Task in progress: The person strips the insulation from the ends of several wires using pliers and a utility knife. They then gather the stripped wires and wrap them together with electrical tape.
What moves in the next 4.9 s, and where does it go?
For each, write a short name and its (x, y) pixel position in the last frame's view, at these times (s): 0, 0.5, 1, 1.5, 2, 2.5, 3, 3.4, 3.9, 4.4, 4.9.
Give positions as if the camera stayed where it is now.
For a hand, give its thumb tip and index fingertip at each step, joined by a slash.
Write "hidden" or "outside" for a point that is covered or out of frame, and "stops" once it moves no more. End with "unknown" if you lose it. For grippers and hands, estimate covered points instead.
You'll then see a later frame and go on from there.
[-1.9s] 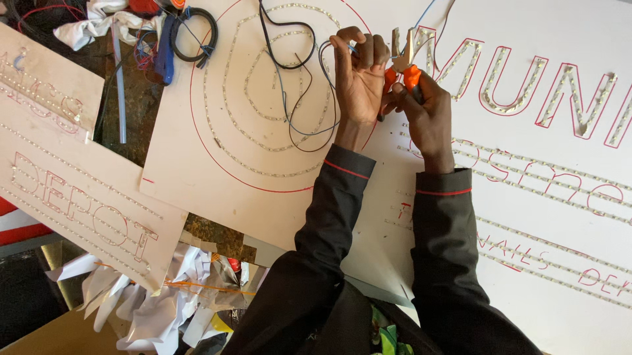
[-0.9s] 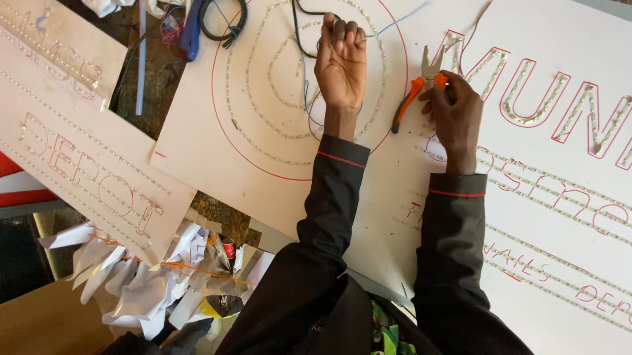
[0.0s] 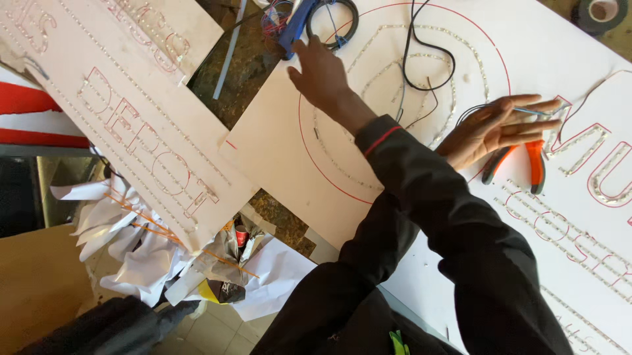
blue utility knife: (294, 28) (305, 22) (572, 142) (586, 144) (560, 144) (533, 155) (535, 163) (519, 174) (526, 176) (525, 166) (526, 181)
thin blue and black wire pair: (469, 110) (451, 100) (463, 121) (510, 124) (533, 120) (513, 109) (517, 115) (482, 107) (492, 113) (490, 115) (482, 118)
left hand: (495, 114)/(517, 104) (460, 94)/(479, 75) (500, 98)/(517, 86) (558, 105)/(578, 116) (559, 114)/(567, 113) (533, 106)/(535, 100) (556, 117)/(565, 125) (513, 98)/(525, 104) (522, 105)/(533, 109) (523, 106)/(532, 107) (526, 103)/(537, 104)
right hand: (283, 66)/(290, 46) (305, 52)/(306, 29) (578, 159)/(555, 151) (604, 143)/(586, 140) (612, 140)/(563, 156) (578, 135)/(529, 178) (568, 143)/(523, 190) (529, 172)/(508, 180) (545, 167)/(509, 183) (542, 154)/(514, 172) (536, 182)/(510, 189)

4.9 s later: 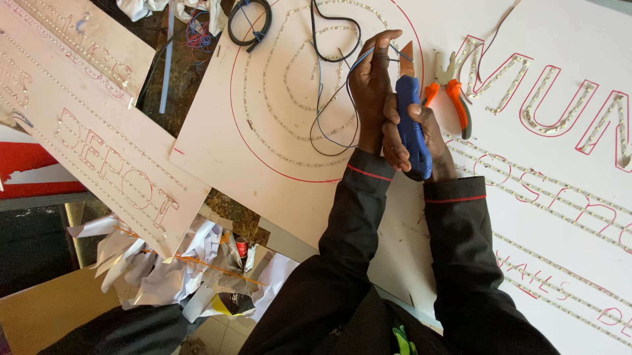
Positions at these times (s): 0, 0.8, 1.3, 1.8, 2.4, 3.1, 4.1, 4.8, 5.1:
blue utility knife: (412, 118) (447, 84) (473, 85) (526, 77) (545, 72) stops
thin blue and black wire pair: (354, 69) (386, 67) (385, 61) (370, 61) (387, 58) (402, 72) (399, 72) (423, 67) (417, 80)
left hand: (381, 43)/(400, 43) (428, 59)/(453, 52) (416, 52)/(442, 34) (398, 43)/(421, 29) (431, 55)/(433, 61) (449, 71)/(460, 86) (445, 67)/(458, 71) (431, 71)/(436, 48) (423, 82)/(434, 94)
right hand: (409, 115)/(396, 129) (420, 78)/(425, 74) (434, 75)/(432, 85) (521, 70)/(551, 51) (451, 73)/(448, 70) (454, 73)/(463, 81) (446, 74)/(449, 79) (495, 66)/(491, 72) (520, 61)/(516, 67)

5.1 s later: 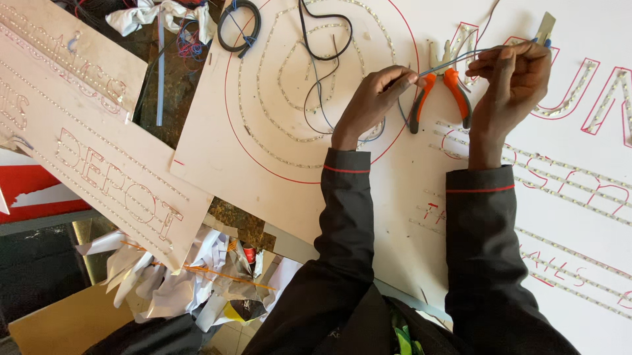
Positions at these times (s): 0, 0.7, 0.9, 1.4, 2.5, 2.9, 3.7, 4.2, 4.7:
blue utility knife: (538, 47) (517, 61) (473, 65) (416, 84) (450, 106) (453, 113) (473, 118) (451, 146) (459, 168)
thin blue and black wire pair: (410, 77) (373, 46) (383, 42) (413, 49) (427, 62) (426, 60) (431, 68) (414, 68) (409, 78)
left hand: (416, 79)/(428, 90) (369, 51)/(384, 57) (380, 54)/(390, 62) (412, 57)/(414, 68) (435, 67)/(428, 77) (438, 64)/(424, 82) (441, 80)/(438, 77) (415, 69)/(421, 69) (424, 75)/(429, 78)
right hand: (513, 49)/(509, 56) (527, 74)/(551, 57) (489, 70)/(507, 50) (439, 64)/(428, 73) (449, 56)/(434, 108) (445, 64)/(450, 109) (459, 97)/(455, 107) (432, 104)/(438, 116) (442, 102)/(448, 112)

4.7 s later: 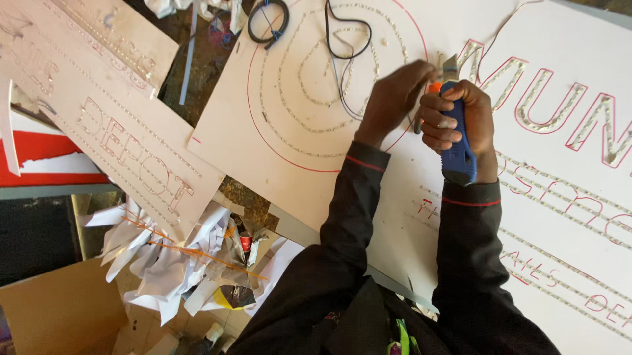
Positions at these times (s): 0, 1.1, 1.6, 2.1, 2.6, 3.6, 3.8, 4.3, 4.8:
blue utility knife: (455, 126) (500, 213) (458, 184) (496, 221) (459, 184) (490, 198) (460, 202) (441, 213) (431, 217)
thin blue and black wire pair: (420, 77) (365, 21) (400, 88) (397, 84) (411, 175) (401, 160) (408, 149) (386, 143) (408, 168)
left hand: (433, 76)/(437, 79) (369, 55)/(373, 65) (414, 91)/(417, 90) (411, 96)/(422, 92) (418, 187)/(418, 186) (388, 168)/(394, 182) (403, 164)/(415, 167) (381, 152)/(389, 158) (409, 180)/(409, 189)
right hand: (446, 99)/(451, 109) (496, 194)/(502, 215) (442, 159)/(444, 168) (486, 187)/(481, 195) (424, 185)/(429, 188) (482, 169)/(476, 166) (455, 168)/(451, 166) (424, 185)/(424, 188) (430, 175)/(413, 197)

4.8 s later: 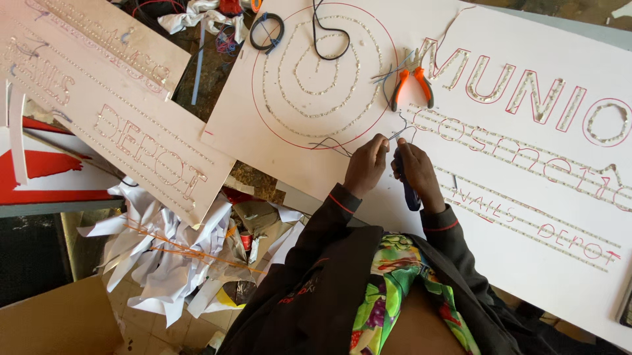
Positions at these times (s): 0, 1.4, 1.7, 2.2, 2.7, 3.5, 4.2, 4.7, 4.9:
blue utility knife: (406, 176) (400, 209) (399, 217) (410, 213) (417, 184) (493, 183) (428, 167) (437, 147) (438, 151)
thin blue and black wire pair: (385, 139) (361, 176) (346, 172) (366, 152) (367, 140) (312, 85) (373, 100) (383, 120) (383, 127)
left hand: (386, 146)/(387, 155) (371, 180)/(364, 183) (368, 183)/(361, 181) (392, 166)/(384, 163) (398, 149)/(397, 148) (327, 74)/(329, 87) (377, 92)/(385, 95) (378, 124)/(380, 135) (377, 128)/(382, 139)
right hand: (401, 142)/(391, 163) (376, 177)/(388, 189) (375, 191)/(389, 197) (392, 184)/(406, 193) (397, 151)/(410, 162) (491, 149)/(506, 165) (420, 138)/(416, 146) (422, 124)/(417, 133) (424, 125)/(421, 134)

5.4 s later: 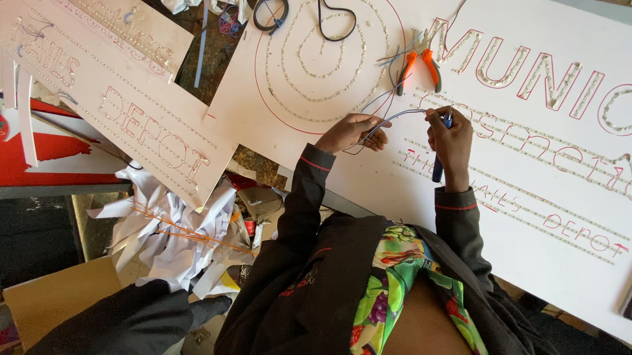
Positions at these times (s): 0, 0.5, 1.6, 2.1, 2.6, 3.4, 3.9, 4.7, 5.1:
blue utility knife: (442, 142) (425, 154) (428, 159) (416, 154) (429, 151) (427, 169) (411, 171) (401, 170) (405, 173)
thin blue and black wire pair: (390, 118) (377, 123) (384, 112) (404, 130) (396, 121) (378, 110) (395, 122) (398, 137) (396, 138)
left hand: (383, 120)/(400, 126) (382, 112)/(392, 115) (378, 119)/(387, 124) (395, 134)/(402, 139) (379, 131)/(387, 134) (371, 121)/(372, 124) (385, 131)/(386, 139) (392, 141)/(392, 147) (393, 139)/(397, 148)
right hand: (430, 115)/(427, 123) (409, 123)/(412, 127) (441, 116)/(427, 114) (412, 122)/(407, 123) (441, 117)/(432, 120) (415, 130)/(418, 144) (408, 142)/(396, 155) (404, 132)/(392, 154) (403, 129)/(393, 155)

